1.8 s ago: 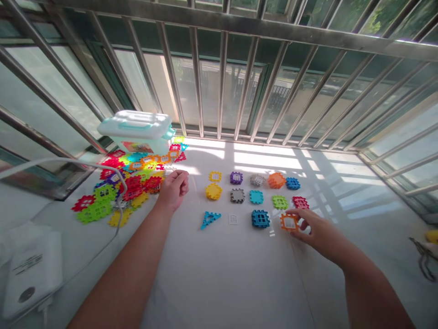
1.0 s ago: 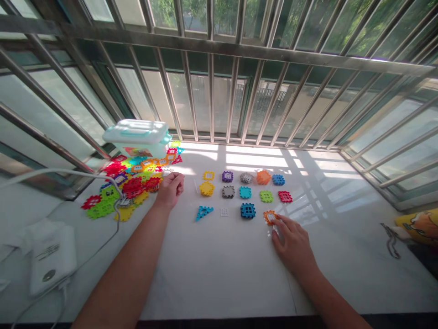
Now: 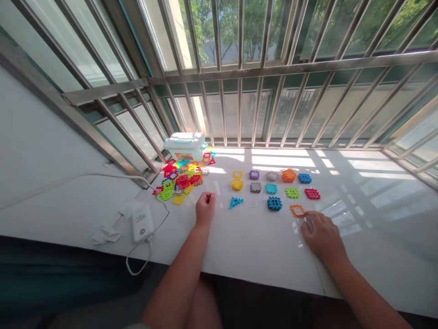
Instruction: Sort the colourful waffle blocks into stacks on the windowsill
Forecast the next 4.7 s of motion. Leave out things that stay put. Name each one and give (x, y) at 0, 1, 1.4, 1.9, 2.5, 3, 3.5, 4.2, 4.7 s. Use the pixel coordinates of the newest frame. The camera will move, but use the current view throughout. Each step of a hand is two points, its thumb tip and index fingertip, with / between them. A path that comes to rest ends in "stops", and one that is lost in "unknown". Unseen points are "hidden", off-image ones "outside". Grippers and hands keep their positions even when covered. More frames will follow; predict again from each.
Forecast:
grey round waffle block: hidden hidden (190, 197) (254, 204) (256, 184) (242, 182) (243, 184) (245, 184) (271, 170)
right hand: (307, 222)/(306, 214) (305, 217)/(305, 210) (305, 216)/(304, 210) (308, 215)/(309, 208) (256, 182)/(256, 182) (248, 188)/(244, 180) (240, 195)/(240, 181) (246, 193)/(242, 183) (270, 173)/(274, 170)

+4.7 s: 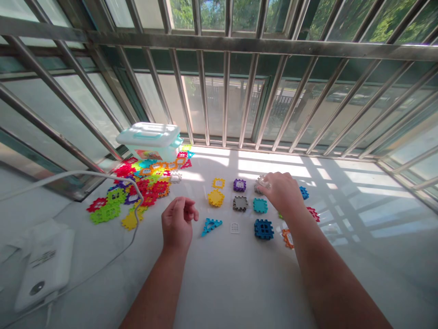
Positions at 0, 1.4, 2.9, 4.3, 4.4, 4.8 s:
red square waffle block: hidden hidden (219, 200) (302, 210) (310, 211) (308, 212)
left hand: (182, 197)/(192, 204) (187, 198)/(192, 204) (213, 204)/(210, 193) (200, 198)/(199, 198) stops
right hand: (260, 186)/(266, 182) (259, 190)/(267, 188) (220, 211)/(218, 193) unknown

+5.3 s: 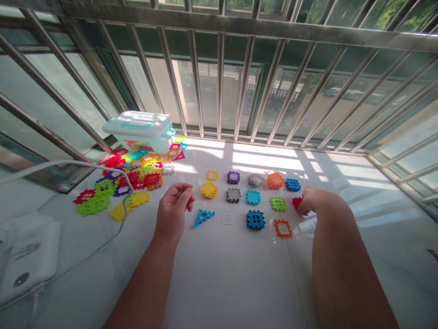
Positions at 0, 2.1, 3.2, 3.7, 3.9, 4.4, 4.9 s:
yellow waffle block: (139, 198) (153, 192) (193, 184) (198, 187) (198, 188) (207, 189) (207, 189)
left hand: (191, 189)/(190, 189) (160, 194)/(155, 187) (191, 184)/(195, 185) (194, 186)/(193, 184) (193, 185)/(193, 183) (191, 188)/(191, 187) (193, 191)/(195, 190)

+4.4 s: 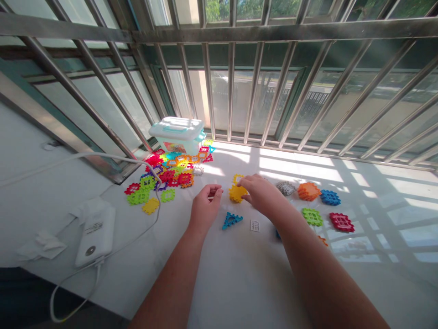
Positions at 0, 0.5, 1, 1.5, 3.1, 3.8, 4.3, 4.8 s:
red square waffle block: (185, 179) (185, 179) (185, 179) (185, 179) hidden (281, 186) (351, 218) (345, 219)
left hand: (222, 190)/(221, 188) (224, 193)/(224, 192) (223, 193)/(224, 192) (208, 194)/(203, 183) unknown
right hand: (245, 197)/(238, 189) (241, 198)/(236, 189) (241, 199)/(236, 188) (239, 199)/(235, 188) (228, 200)/(220, 192) (283, 196)/(281, 179) (355, 223)/(357, 218) (351, 227)/(349, 216)

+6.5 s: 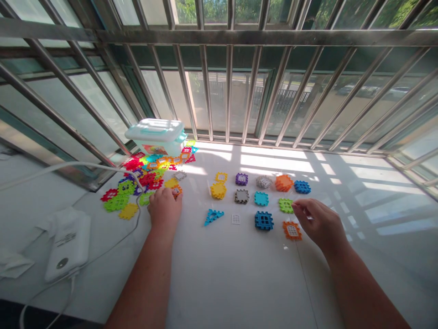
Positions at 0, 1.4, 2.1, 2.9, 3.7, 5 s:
orange square block with white window: (175, 191) (258, 223) (295, 229) stops
left hand: (180, 194)/(176, 196) (261, 234)/(257, 217) (243, 214)/(243, 208) (242, 213)/(241, 208) (241, 212)/(240, 208) (184, 200)/(179, 198)
right hand: (295, 207)/(295, 209) (261, 234)/(257, 221) (299, 239)/(291, 222) (296, 235)/(290, 222) (294, 235)/(290, 223) (298, 209)/(301, 216)

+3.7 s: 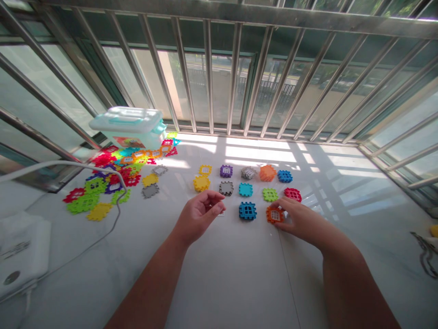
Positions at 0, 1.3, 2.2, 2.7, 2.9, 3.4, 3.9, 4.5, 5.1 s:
grey solid square waffle block: (151, 191) (153, 191) (164, 198) (158, 196) (173, 188) (194, 196) (196, 190) (224, 180) (206, 183)
yellow solid square waffle block: (150, 180) (150, 180) (157, 190) (152, 191) stops
left hand: (222, 204)/(222, 200) (164, 196)/(159, 194) (171, 196)/(158, 191) (166, 194)/(154, 185) (176, 184)/(167, 179) (200, 189)/(197, 186) (199, 188)/(199, 185) (190, 182)/(192, 181) (203, 189)/(201, 183)
right hand: (276, 223)/(273, 212) (278, 197)/(282, 204) (282, 197)/(284, 204) (281, 198)/(285, 203) (281, 198)/(284, 203) (204, 208)/(194, 186) (206, 203)/(197, 186) (234, 189)/(226, 176) (219, 193)/(208, 176)

